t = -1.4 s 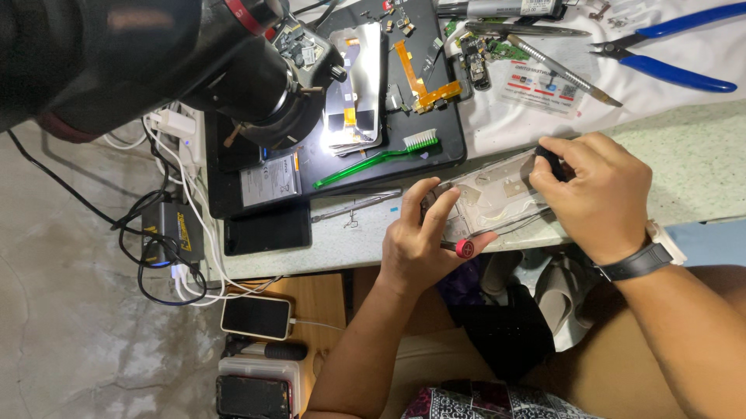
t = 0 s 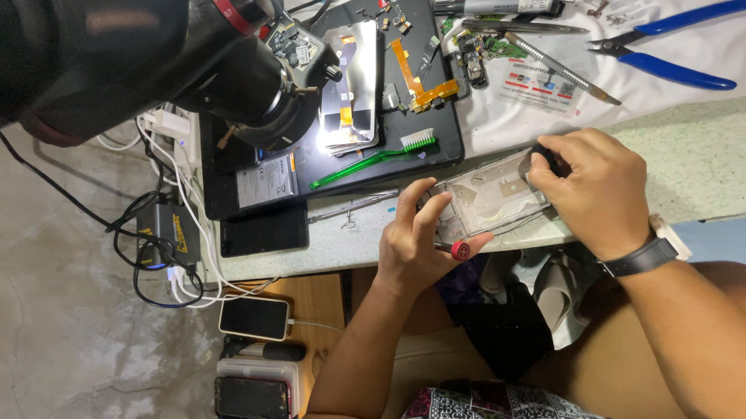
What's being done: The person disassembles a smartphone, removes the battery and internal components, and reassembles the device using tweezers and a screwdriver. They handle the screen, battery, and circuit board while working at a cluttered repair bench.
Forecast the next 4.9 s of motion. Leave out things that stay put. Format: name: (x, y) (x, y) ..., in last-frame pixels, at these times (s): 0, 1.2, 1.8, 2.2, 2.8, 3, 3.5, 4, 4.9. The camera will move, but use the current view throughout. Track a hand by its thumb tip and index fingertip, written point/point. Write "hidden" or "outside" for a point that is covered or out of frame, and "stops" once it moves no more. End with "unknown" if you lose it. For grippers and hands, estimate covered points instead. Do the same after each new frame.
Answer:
right hand: (536, 159)/(547, 148) (547, 168)/(542, 147) (538, 171)/(542, 151) (536, 174)/(555, 132) (541, 174)/(546, 138) (542, 174)/(545, 140) (542, 175)/(546, 139) (537, 174)/(548, 141) (549, 173)/(554, 150)

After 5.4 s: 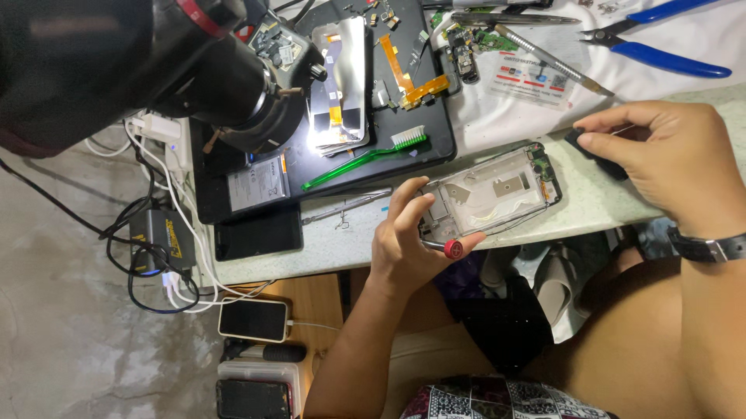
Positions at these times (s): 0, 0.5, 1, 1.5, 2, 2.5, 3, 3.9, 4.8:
smartphone chassis frame: (487, 193) (490, 194) (489, 194) (488, 194) (490, 197) (490, 198) (480, 204) stops
red-capped precision screwdriver: (441, 247) (442, 243) (441, 243) (440, 244) (440, 248) (439, 242) (428, 230) stops
black plastic speaker cover: (597, 154) (583, 159) (575, 155) hidden hidden hidden hidden hidden hidden
left hand: (485, 238)/(423, 197) (485, 238)/(426, 193) (484, 236)/(425, 192) (484, 239)/(425, 193) (484, 243)/(426, 195) (481, 238)/(423, 191) (464, 250)/(425, 180) stops
right hand: (581, 143)/(580, 129) (578, 145)/(580, 132) (566, 144)/(574, 135) (552, 153)/(554, 152) (550, 154)/(557, 154) (556, 142)/(568, 145) (550, 168)/(551, 164) (537, 166)/(544, 166) (537, 170)/(550, 173)

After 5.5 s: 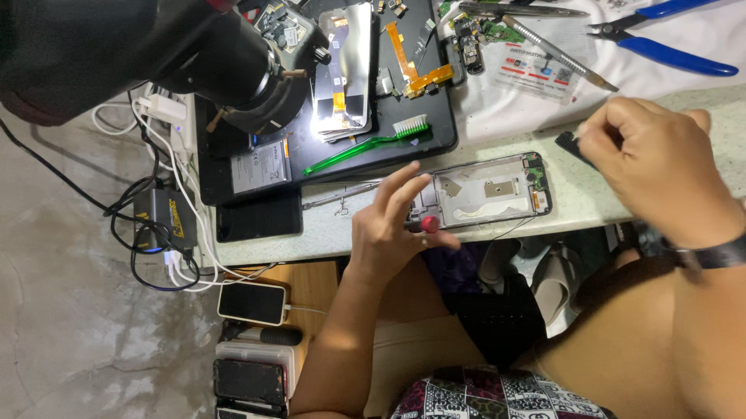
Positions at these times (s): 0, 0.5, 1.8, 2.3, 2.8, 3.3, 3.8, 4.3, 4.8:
red-capped precision screwdriver: (418, 225) (380, 183) (509, 141) (512, 143) (498, 139) (416, 163) (393, 205) (572, 185) (562, 184)
left hand: (459, 241)/(420, 179) (400, 186)/(423, 182) (518, 149)/(504, 123) (523, 151)/(510, 125) (509, 150)/(484, 114) (438, 183)/(396, 145) (378, 218)/(387, 210) (375, 209)/(379, 202) (354, 190)/(354, 187)
right hand: (583, 141)/(593, 145) (532, 224)/(527, 155) (530, 226)/(529, 158) (533, 226)/(530, 159) (530, 226)/(528, 158) (534, 187)/(529, 156) (502, 195)/(508, 183) (607, 127)/(589, 153) (519, 224)/(520, 159)

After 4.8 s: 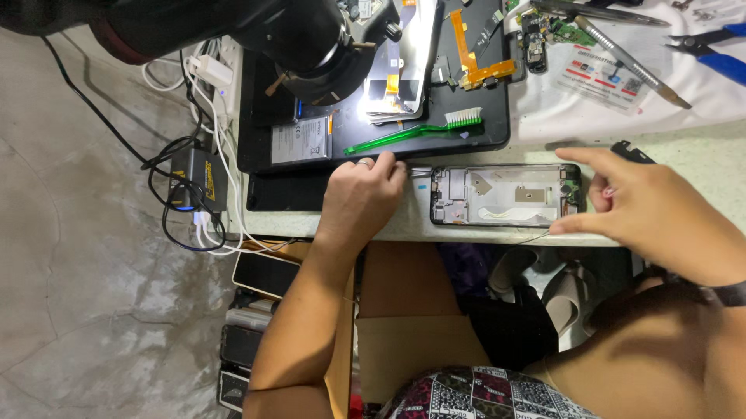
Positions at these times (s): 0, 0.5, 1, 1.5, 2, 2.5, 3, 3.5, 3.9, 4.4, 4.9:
red-capped precision screwdriver: (610, 194) (601, 201) (605, 201) (592, 203) stops
metal tweezers: (415, 171) (408, 170) (402, 170) (426, 161) (354, 157) (381, 180) (544, 216) (551, 208) stops
left hand: (393, 171)/(393, 168) (392, 181)/(395, 167) (395, 174)/(393, 168) (439, 170)/(426, 150) (371, 157)/(365, 149) (377, 196)/(380, 183) (535, 246)/(545, 230) (536, 247)/(550, 234) (526, 233)/(543, 227) (548, 254)/(549, 246) (544, 247)/(549, 235)
right hand: (557, 229)/(567, 163) (552, 242)/(560, 163) (562, 238)/(569, 168) (541, 238)/(558, 168) (555, 242)/(564, 171) (551, 239)/(560, 168) (548, 238)/(559, 170) (554, 236)/(560, 171) (550, 239)/(562, 170) (553, 232)/(561, 171) (551, 234)/(559, 170)

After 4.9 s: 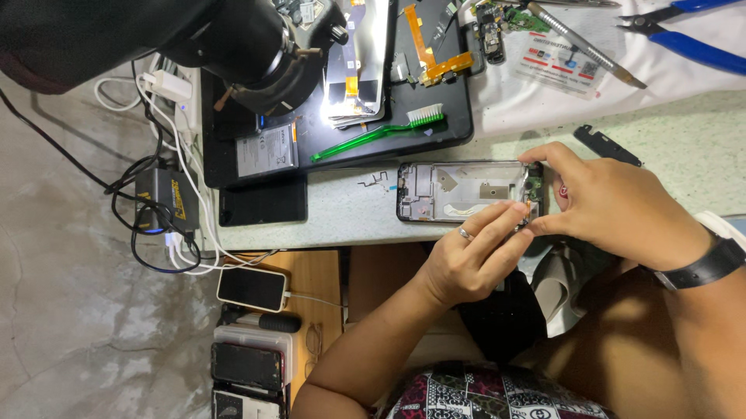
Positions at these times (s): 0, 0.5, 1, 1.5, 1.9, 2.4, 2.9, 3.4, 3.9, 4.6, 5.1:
smartphone chassis frame: (470, 192) (470, 192) (470, 192) (473, 192) (471, 192) (471, 191) (471, 192) (471, 191) (465, 186) (524, 150) (487, 196)
red-capped precision screwdriver: (564, 192) hidden hidden hidden hidden hidden (594, 187) (605, 206) (595, 204) (653, 181) (610, 199)
metal tweezers: (520, 198) (509, 194) (505, 194) (507, 192) (504, 195) (505, 194) (513, 198) (506, 200) (497, 198) (379, 181) hidden
left hand: (520, 240)/(524, 228) (498, 230)/(511, 220) (492, 228)/(508, 215) (502, 218)/(510, 210) (501, 213)/(499, 209) (501, 223)/(504, 216) (502, 231)/(512, 226) (493, 234)/(498, 238) (493, 230)/(487, 229) (369, 188)/(378, 164) (445, 235)/(426, 184)
right hand: (528, 225)/(530, 159) (535, 192)/(526, 159) (541, 177)/(528, 168) (553, 174)/(539, 164) (537, 177)/(542, 165) (540, 165)/(545, 162) (541, 166)/(545, 162) (546, 162)/(541, 166) (538, 168)/(529, 155) (607, 113)/(591, 110) (551, 162)/(542, 156)

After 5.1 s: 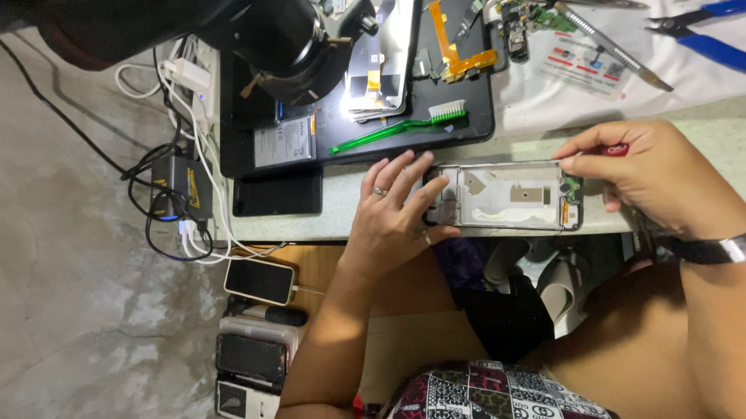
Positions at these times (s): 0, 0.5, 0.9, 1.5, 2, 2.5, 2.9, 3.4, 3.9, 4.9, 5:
smartphone chassis frame: (504, 196) (494, 198) (447, 175) (483, 188) (495, 184) stops
red-capped precision screwdriver: (629, 204) (668, 147) (636, 175) (584, 219) (538, 259) (450, 163) (413, 164) (405, 162) stops
left hand: (461, 233)/(444, 181) (455, 237)/(435, 192) (422, 227)/(361, 210) (448, 230)/(408, 190) (513, 269)/(491, 241) (423, 185)/(439, 166) (395, 176)/(402, 161) (398, 180)/(403, 173) (536, 230)/(531, 219) (534, 217)/(538, 203) (533, 216)/(536, 204)
right hand: (570, 165)/(561, 158) (608, 142)/(612, 136) (555, 180)/(554, 163) (586, 230)/(592, 228) (626, 166)/(602, 178) (645, 138)/(657, 125) (586, 194)/(573, 171) (570, 189)/(564, 179) (563, 192)/(564, 177) (558, 189)/(554, 177) (557, 195)/(554, 179)

